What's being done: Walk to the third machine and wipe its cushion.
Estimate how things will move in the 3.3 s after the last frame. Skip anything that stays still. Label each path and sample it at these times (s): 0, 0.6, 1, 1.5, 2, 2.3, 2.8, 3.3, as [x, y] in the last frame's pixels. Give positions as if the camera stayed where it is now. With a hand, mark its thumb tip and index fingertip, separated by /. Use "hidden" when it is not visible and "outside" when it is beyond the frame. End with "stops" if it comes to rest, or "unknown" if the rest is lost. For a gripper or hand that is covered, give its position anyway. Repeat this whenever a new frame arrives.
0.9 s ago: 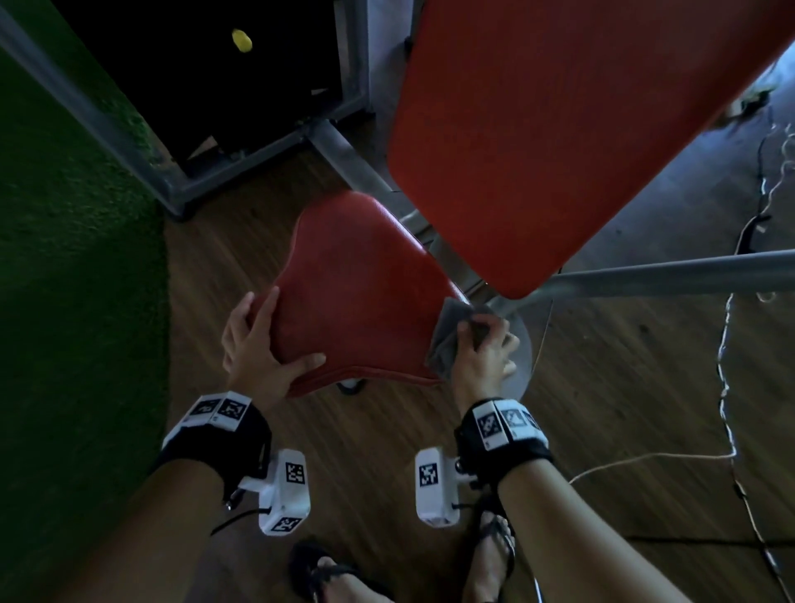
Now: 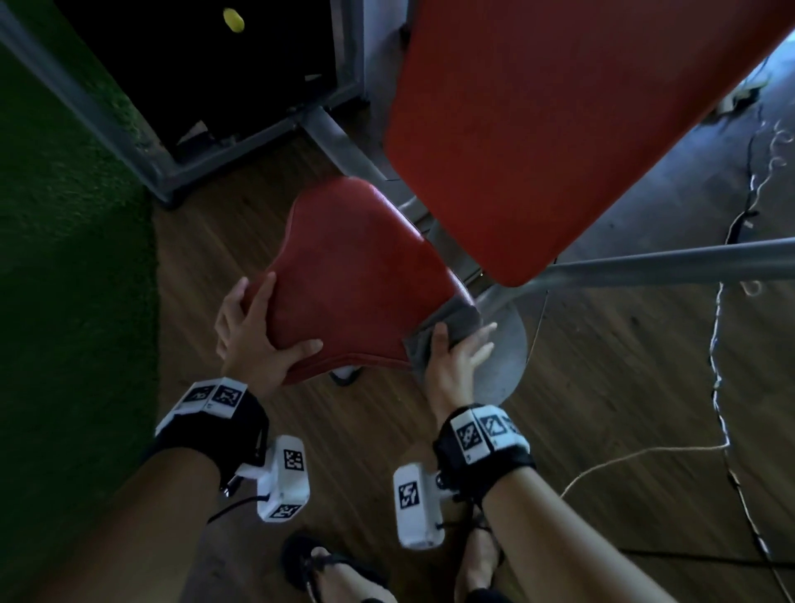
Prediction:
gray cleaning cloth: [440, 331] [430, 340] [447, 314] [444, 313] [440, 293] [457, 309] [454, 339] [484, 380]
left hand: [323, 341]/[271, 273] [325, 339]/[272, 272] [323, 340]/[273, 273] [323, 341]/[272, 273] [331, 343]/[275, 272] [322, 342]/[275, 275] [321, 342]/[275, 276] [301, 339]/[274, 287]
right hand: [441, 325]/[490, 323] [424, 339]/[484, 322] [449, 306]/[497, 297] [447, 306]/[488, 285] [431, 286]/[465, 249] [452, 304]/[499, 293] [451, 331]/[476, 333] [471, 377]/[474, 345]

